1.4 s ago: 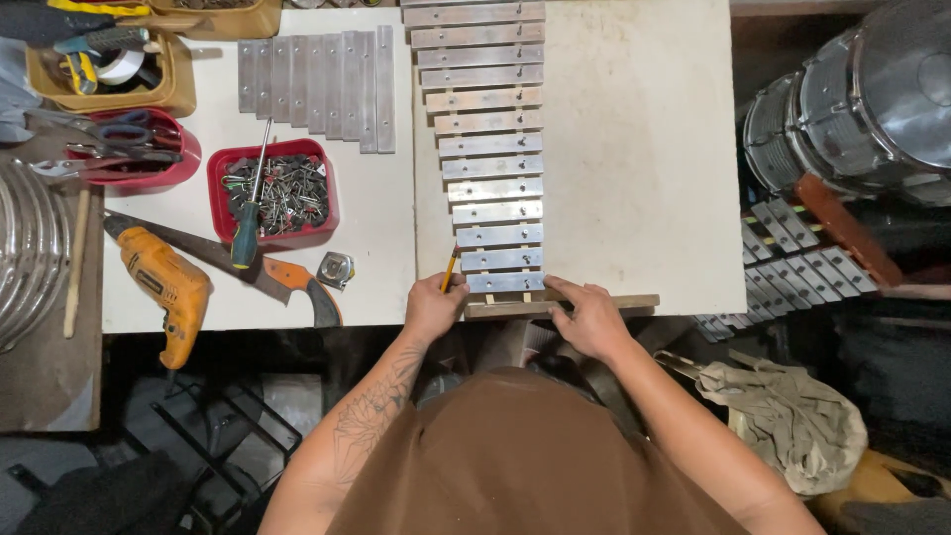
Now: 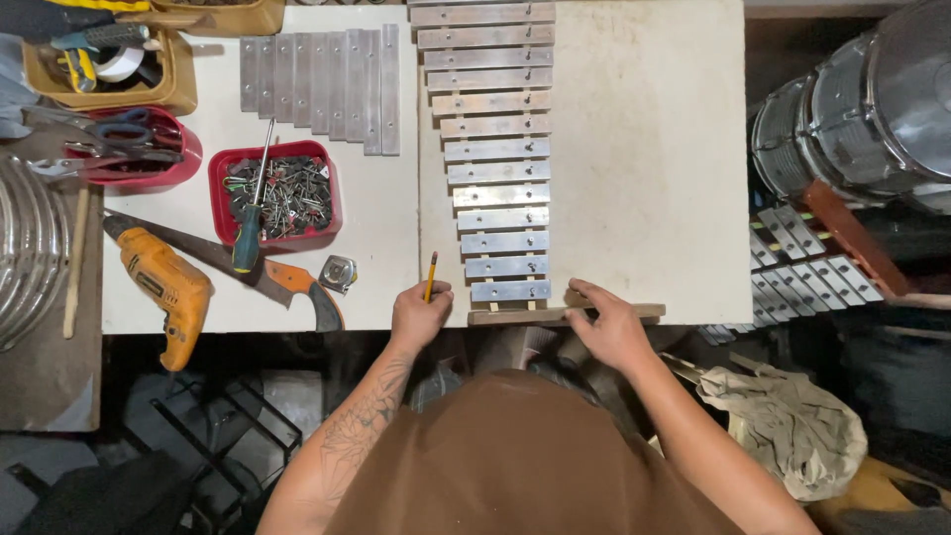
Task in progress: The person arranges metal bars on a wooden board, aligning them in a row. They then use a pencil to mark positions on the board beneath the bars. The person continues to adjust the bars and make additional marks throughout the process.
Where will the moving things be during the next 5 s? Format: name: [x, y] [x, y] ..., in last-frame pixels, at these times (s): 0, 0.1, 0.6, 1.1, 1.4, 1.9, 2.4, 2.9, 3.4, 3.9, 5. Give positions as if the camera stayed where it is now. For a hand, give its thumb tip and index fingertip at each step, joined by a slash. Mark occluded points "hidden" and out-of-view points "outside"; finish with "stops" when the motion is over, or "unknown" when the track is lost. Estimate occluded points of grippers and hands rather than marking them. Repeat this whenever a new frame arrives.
yellow pencil: [429, 276] [431, 273] [439, 257] [445, 259] [445, 258] [437, 256] [437, 265] [441, 271] [410, 276] [419, 284] [440, 306]
left hand: [452, 295]/[448, 290] [453, 289]/[449, 284] [464, 275]/[459, 268] [464, 277]/[463, 272] [465, 278]/[464, 273] [458, 274]/[455, 268] [460, 284]/[455, 279] [460, 289]/[456, 284] [422, 292]/[419, 284] [406, 299]/[410, 291] [425, 312]/[425, 308]
right hand: [570, 317]/[570, 286] [571, 306]/[570, 280] [553, 299]/[554, 266] [553, 303]/[552, 266] [553, 304]/[551, 266] [555, 298]/[560, 266] [558, 297]/[558, 286] [559, 301]/[560, 288] [578, 313]/[585, 297] [582, 321]/[590, 305] [580, 327]/[595, 307]

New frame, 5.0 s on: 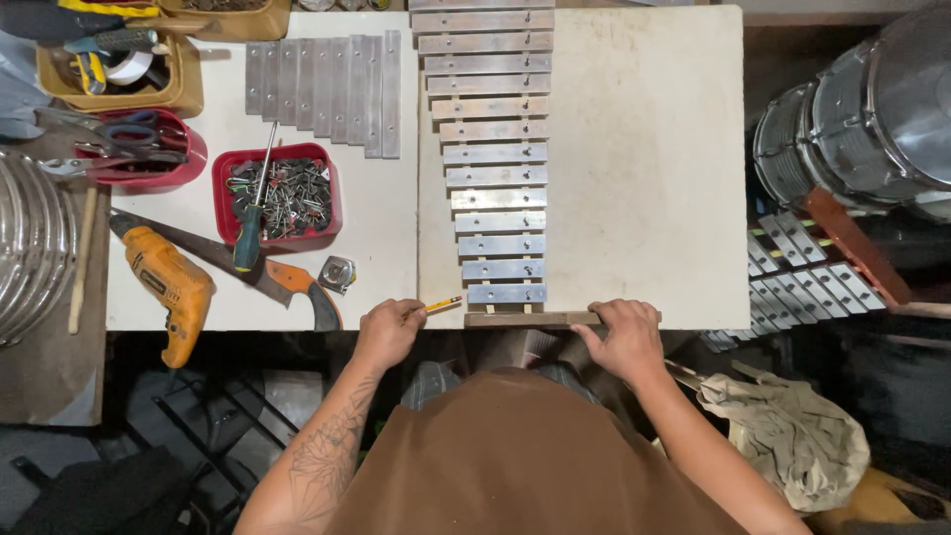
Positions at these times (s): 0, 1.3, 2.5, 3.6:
yellow pencil: [438, 306] [440, 311] [460, 311] [460, 310]
left hand: [423, 312]/[424, 308] [423, 315]/[427, 310] [444, 312]/[447, 308] [443, 314]/[447, 310]

